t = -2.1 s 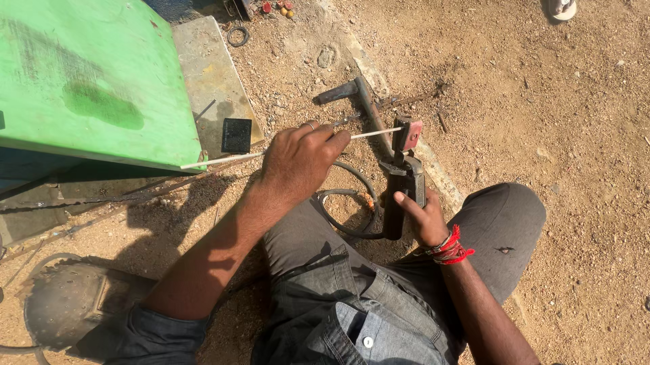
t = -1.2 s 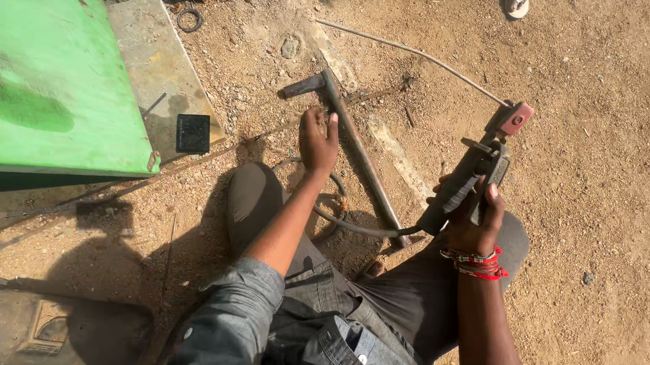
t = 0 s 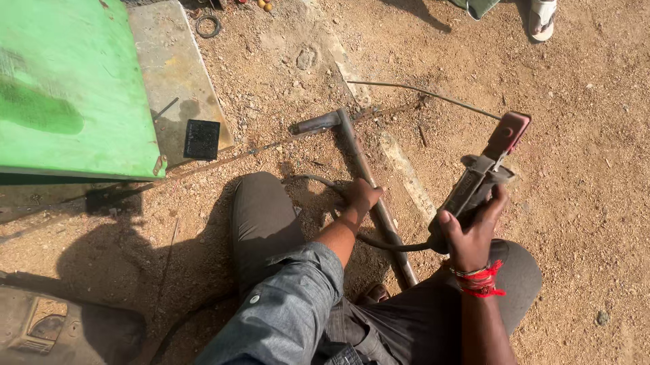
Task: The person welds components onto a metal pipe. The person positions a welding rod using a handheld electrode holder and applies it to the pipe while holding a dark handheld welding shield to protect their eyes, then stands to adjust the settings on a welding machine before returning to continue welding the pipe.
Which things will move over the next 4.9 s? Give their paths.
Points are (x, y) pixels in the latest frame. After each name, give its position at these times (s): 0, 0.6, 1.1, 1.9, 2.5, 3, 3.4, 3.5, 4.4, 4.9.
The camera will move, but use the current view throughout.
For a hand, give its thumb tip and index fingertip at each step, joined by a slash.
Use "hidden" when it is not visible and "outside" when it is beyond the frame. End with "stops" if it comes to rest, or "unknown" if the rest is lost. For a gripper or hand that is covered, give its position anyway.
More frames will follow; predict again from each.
electrode holder with red jaws: (479, 180) (407, 156) (401, 161) (416, 155) (395, 152) stops
thin welding rod: (427, 92) (364, 105) (362, 110) (367, 89) (348, 100) (349, 105) (350, 105) (348, 102) (354, 107) (350, 102)
dark welding glass: (201, 140) (201, 140) (201, 140) (196, 134) (208, 124) (269, 164) (232, 152) (225, 151) (272, 179) (206, 146)
L-shaped metal pipe: (374, 198) (373, 189) (372, 190) (306, 197) stops
left hand: (384, 190)/(369, 192) (384, 189)/(374, 194) (374, 185)/(370, 192) (207, 138)/(209, 153) (225, 149)/(222, 146) (303, 179)/(307, 167) (271, 170)/(270, 159) (267, 169)/(267, 159) (304, 188)/(307, 173) (249, 169)/(251, 160)
right hand: (440, 211)/(497, 177) (379, 202)/(429, 153) (375, 206)/(420, 157) (381, 191)/(438, 145) (367, 194)/(412, 143) (367, 195)/(408, 143) (363, 197)/(408, 146) (365, 197)/(409, 146) (366, 197)/(406, 144) (369, 194)/(412, 145)

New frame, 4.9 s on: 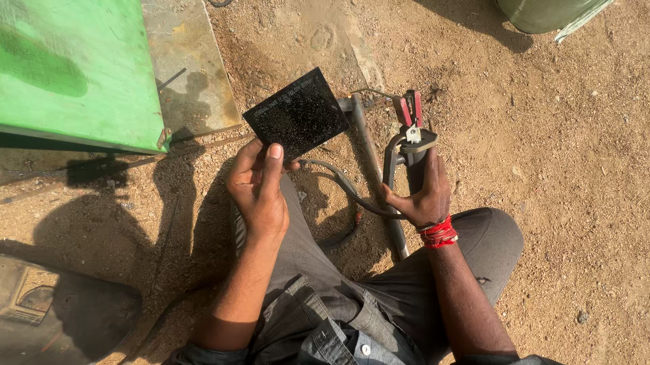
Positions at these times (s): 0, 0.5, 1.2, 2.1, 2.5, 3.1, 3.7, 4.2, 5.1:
thin welding rod: (373, 90) (376, 95) (375, 90) (376, 99) (375, 94) (383, 101) (380, 99) (378, 98) (380, 85)
dark welding glass: (297, 114) (330, 134) (309, 128) (351, 154) (306, 124) (329, 133) (338, 129) (311, 115) (333, 132)
left hand: (275, 150)/(276, 140) (305, 161)/(307, 150) (290, 159)/(291, 152) (327, 174)/(330, 163) (285, 154)/(286, 142) (309, 162)/(308, 150) (321, 156)/(322, 144) (289, 144)/(289, 135) (307, 158)/(308, 147)

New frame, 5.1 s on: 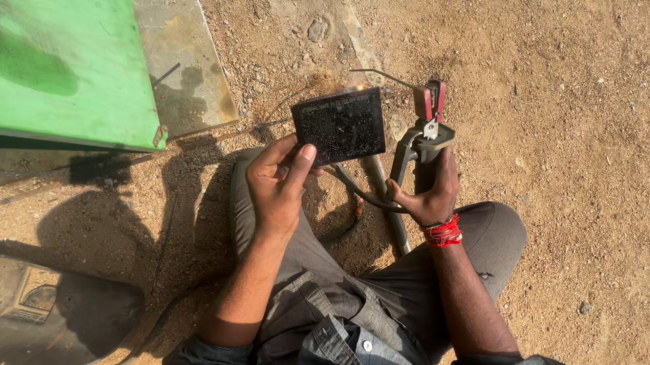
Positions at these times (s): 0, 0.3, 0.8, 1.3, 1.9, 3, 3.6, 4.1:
thin welding rod: (384, 74) (384, 87) (382, 87) (384, 90) (387, 85) (385, 78) (389, 86) (389, 86)
dark welding glass: (339, 127) (298, 110) (317, 114) (368, 148) (305, 108) (322, 114) (341, 125) (369, 146)
left hand: (308, 151)/(309, 140) (274, 141)/(273, 131) (291, 141)/(291, 130) (335, 164)/(340, 149) (281, 138)/(280, 133) (297, 143)/(297, 130) (311, 149)/(313, 134) (334, 162)/(336, 149)

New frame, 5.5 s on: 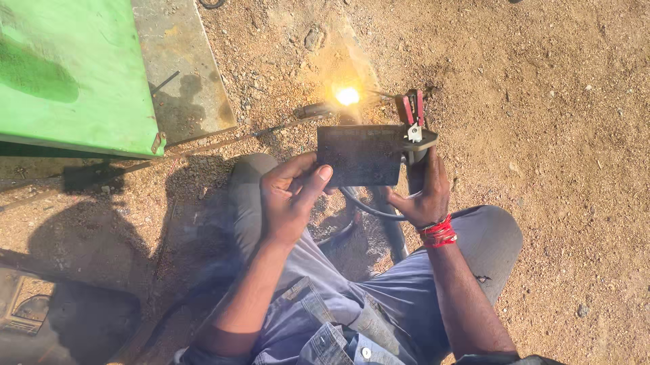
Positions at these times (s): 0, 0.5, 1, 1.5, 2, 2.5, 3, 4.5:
electrode holder with red jaws: (416, 145) (411, 145) (414, 145) (426, 152) (358, 140) (326, 113) (317, 91) (323, 90)
thin welding rod: (382, 94) (372, 95) (374, 97) (382, 75) (340, 55) (281, 69) (274, 63) (281, 60)
dark welding glass: (360, 155) (300, 118) (364, 157) (320, 145) (335, 197) (317, 152) (311, 122) (324, 120)
L-shaped metal pipe: (381, 197) (381, 197) (381, 197) (381, 197) (381, 197) (381, 167) (388, 153) (426, 103)
left hand: (327, 172)/(329, 159) (277, 152)/(279, 142) (332, 173)/(334, 160) (294, 170)/(300, 165) (323, 172)/(330, 168) (308, 131)/(314, 127) (302, 102)/(306, 100) (309, 104)/(310, 102)
right hand: (385, 188)/(434, 139) (384, 186)/(432, 139) (384, 186)/(428, 139) (390, 190)/(444, 147) (336, 169)/(349, 149) (377, 210)/(397, 204) (388, 197)/(393, 199) (384, 166)/(389, 172)

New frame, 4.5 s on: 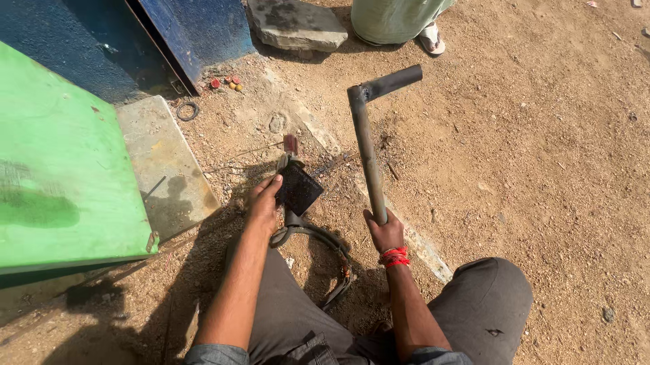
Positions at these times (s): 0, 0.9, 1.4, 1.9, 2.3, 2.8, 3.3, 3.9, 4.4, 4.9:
electrode holder with red jaws: (290, 164) (303, 185) (392, 184) (372, 194) stops
thin welding rod: (249, 151) (248, 156) (332, 120) (328, 158) (326, 158) (328, 158) (331, 158) (331, 154) (328, 158) (326, 160)
dark welding glass: (299, 189) (315, 224) (307, 240) (269, 209) (269, 208) (305, 198) (298, 222) (251, 185) (302, 200) (318, 210)
L-shaped metal pipe: (368, 157) (335, 239) stops
left hand: (282, 179)/(283, 177) (298, 213)/(302, 208) (279, 235)/(281, 226) (267, 230)/(262, 224) (263, 225)/(261, 224) (290, 221)/(289, 213) (282, 225)/(285, 220) (246, 212)/(243, 210) (283, 219)/(282, 214) (296, 223)/(297, 218)
right hand: (365, 213)/(373, 217) (331, 223)/(324, 219) (395, 196)/(390, 180) (356, 230)/(386, 181) (355, 229)/(386, 182) (354, 228)/(385, 180) (354, 226)/(386, 180) (354, 226)/(385, 180) (351, 229)/(381, 181) (352, 231)/(378, 183)

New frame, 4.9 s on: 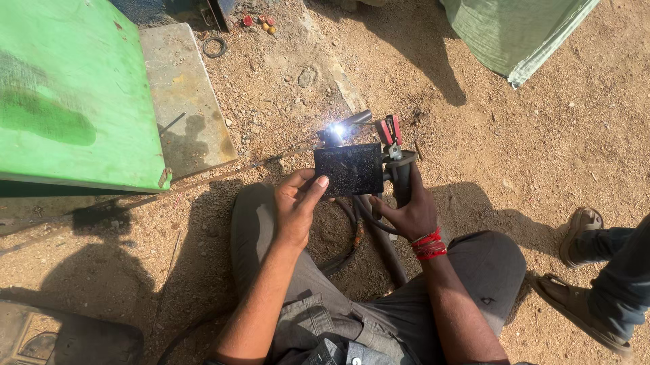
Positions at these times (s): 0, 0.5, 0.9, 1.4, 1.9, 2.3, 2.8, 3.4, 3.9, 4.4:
thin welding rod: (361, 123) (362, 119) (364, 121) (362, 110) (361, 119) (360, 121) (359, 108) (358, 120) stops
dark welding glass: (348, 170) (289, 143) (324, 155) (333, 160) (292, 145) (337, 166) (328, 159) (309, 150) (347, 172) (289, 150)
left hand: (324, 180)/(324, 175) (272, 168)/(268, 165) (299, 171)/(299, 168) (308, 176)/(309, 170) (277, 170)/(274, 168) (312, 179)/(314, 173) (305, 176)/(305, 170) (291, 173)/(292, 171) (323, 183)/(326, 176) (274, 175)/(272, 173)

